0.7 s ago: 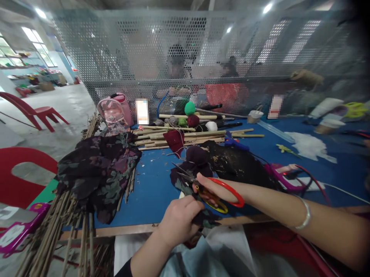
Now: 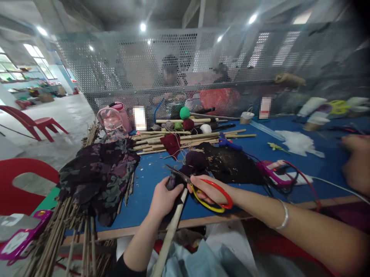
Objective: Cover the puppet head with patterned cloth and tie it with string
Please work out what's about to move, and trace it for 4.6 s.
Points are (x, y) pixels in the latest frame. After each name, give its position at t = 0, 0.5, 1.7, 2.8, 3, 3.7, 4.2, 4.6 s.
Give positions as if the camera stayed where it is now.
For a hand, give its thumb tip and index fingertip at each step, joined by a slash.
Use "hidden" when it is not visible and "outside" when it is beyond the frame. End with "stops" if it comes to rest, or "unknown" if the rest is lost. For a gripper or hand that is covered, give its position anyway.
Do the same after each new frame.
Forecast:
red and yellow handled scissors: (192, 183) (205, 197) (231, 194) (252, 195) (273, 198) (231, 193) (222, 198) (210, 209)
cloth-covered puppet head on bamboo stick: (189, 171) (190, 174) (191, 174) (201, 166) (222, 148) (176, 169) (190, 170) (188, 169)
dark floral cloth scrap: (172, 187) (167, 188) (152, 211) stops
thin pale string: hidden hidden hidden (204, 166) (232, 142) (194, 175) (212, 188) (212, 188)
left hand: (180, 185)/(174, 180) (169, 183)/(171, 182) (178, 215)/(176, 209) (181, 208)/(193, 200) (188, 186)/(195, 181) (146, 177)/(154, 177) (176, 179)/(174, 155) (167, 159)/(170, 153)
right hand: (192, 175)/(192, 193) (203, 181)/(203, 210) (255, 192)/(222, 202) (235, 199)/(232, 189) (255, 197)/(252, 188) (221, 196)/(217, 192) (229, 198)/(213, 204) (216, 198)/(206, 226)

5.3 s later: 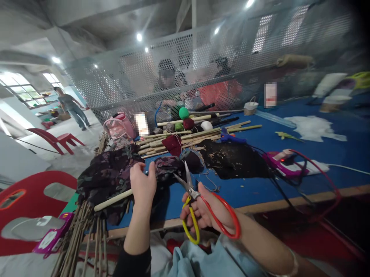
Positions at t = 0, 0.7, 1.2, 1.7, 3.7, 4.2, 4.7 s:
red and yellow handled scissors: (193, 194) (190, 147) (203, 162) (203, 163) (192, 156) (200, 176) (192, 205)
left hand: (150, 163)/(146, 166) (163, 172)/(166, 167) (98, 250)/(105, 237) unknown
right hand: (200, 182)/(185, 202) (184, 150)/(184, 143) (191, 171)/(194, 163) (191, 166)/(192, 159) (178, 156)/(183, 151) (198, 180)/(189, 182) (193, 194)/(187, 214)

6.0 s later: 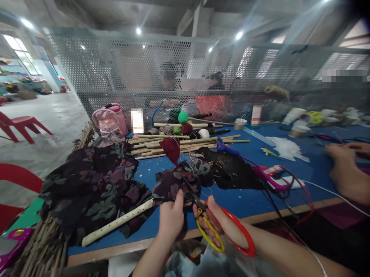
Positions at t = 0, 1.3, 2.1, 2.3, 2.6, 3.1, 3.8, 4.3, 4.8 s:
red and yellow handled scissors: (201, 206) (208, 216) (199, 214) (198, 214) (198, 210) (203, 208) (216, 229) (198, 218) (203, 201)
cloth-covered puppet head on bamboo stick: (186, 175) (187, 179) (184, 184) (184, 182) (184, 182) (184, 182) (183, 183) (187, 188) (183, 182)
dark floral cloth scrap: hidden hidden hidden hidden hidden hidden (166, 213) (179, 223) (183, 223)
left hand: (183, 195)/(184, 193) (176, 187)/(174, 183) (177, 206)/(176, 202) (180, 204)/(183, 203) (179, 205)/(183, 202) (182, 212)/(191, 206) (162, 199)/(160, 199) (184, 235)/(191, 240) (187, 241)/(197, 210)
right hand: (208, 194)/(196, 215) (210, 210)/(208, 230) (199, 207)/(198, 228) (203, 202)/(195, 223) (200, 196)/(194, 219) (202, 192)/(199, 220) (219, 212)/(209, 243) (199, 199)/(204, 232) (206, 189)/(199, 212)

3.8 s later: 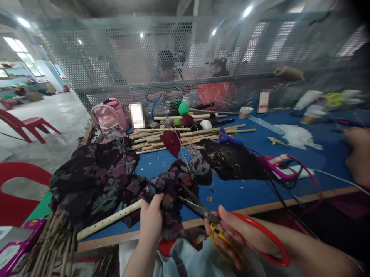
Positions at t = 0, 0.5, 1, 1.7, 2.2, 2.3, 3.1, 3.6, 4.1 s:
red and yellow handled scissors: (214, 219) (197, 208) (201, 192) (193, 195) (190, 194) (188, 194) (193, 185) (222, 168) (243, 185)
dark floral cloth scrap: (165, 204) (178, 214) (182, 213) (167, 212) (175, 206) (177, 206) (178, 210) (149, 200) hidden
left hand: (161, 191)/(159, 191) (183, 225)/(189, 229) (185, 230)/(195, 200) (168, 205)/(169, 198) (182, 199)/(186, 201) (182, 200)/(186, 204) (184, 210)/(185, 217) (155, 205)/(155, 202) (146, 175)/(134, 164)
right hand: (216, 203)/(207, 232) (197, 191)/(202, 221) (203, 181)/(197, 203) (196, 183)/(190, 205) (188, 185)/(195, 201) (186, 186)/(196, 200) (197, 180)/(191, 197) (256, 168)/(209, 181) (282, 190)/(236, 196)

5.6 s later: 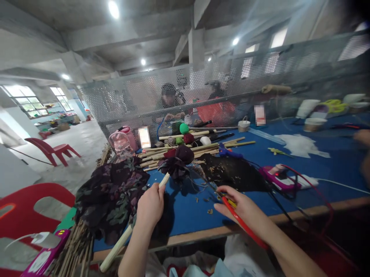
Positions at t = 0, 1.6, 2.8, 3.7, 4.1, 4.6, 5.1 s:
red and yellow handled scissors: (227, 202) (229, 181) stops
cloth-covered puppet head on bamboo stick: (176, 166) (184, 201) (189, 217) (199, 215) (195, 199) (182, 206) (167, 178)
thin pale string: (184, 172) (184, 172) (184, 172) (184, 172) (184, 172) (184, 172) (193, 178)
left hand: (162, 186)/(161, 193) (177, 182)/(179, 177) (180, 209)/(166, 180) unknown
right hand: (214, 204)/(217, 193) (181, 216)/(177, 212) (189, 231)/(186, 226) (194, 218)/(187, 217) (190, 205)/(189, 199) (191, 215)/(193, 208) (202, 183)/(203, 187)

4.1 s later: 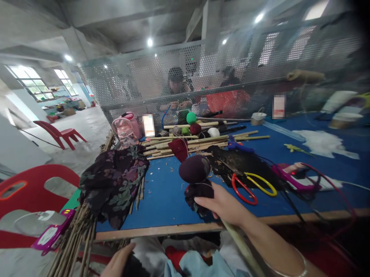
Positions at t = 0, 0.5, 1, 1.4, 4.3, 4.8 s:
cloth-covered puppet head on bamboo stick: (200, 192) (187, 198) (175, 171) (183, 192) (193, 182) (192, 181)
thin pale string: (193, 168) (193, 168) (205, 174) (213, 181) hidden hidden
right hand: (195, 199)/(194, 192) (197, 209)/(198, 201) (213, 178)/(213, 182) (222, 176)/(221, 181) unknown

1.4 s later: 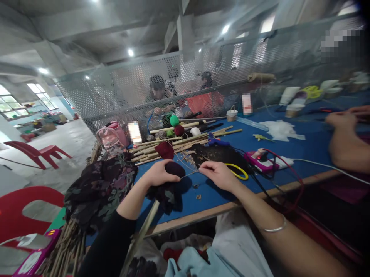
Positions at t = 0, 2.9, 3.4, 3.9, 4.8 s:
red and yellow handled scissors: (231, 168) hidden hidden (174, 191) (167, 185)
cloth-covered puppet head on bamboo stick: (168, 189) (178, 179) (176, 178) (173, 178) hidden
left hand: (179, 177)/(176, 162) (168, 186)/(172, 186) (165, 175)/(158, 168) (165, 181)/(160, 173) unknown

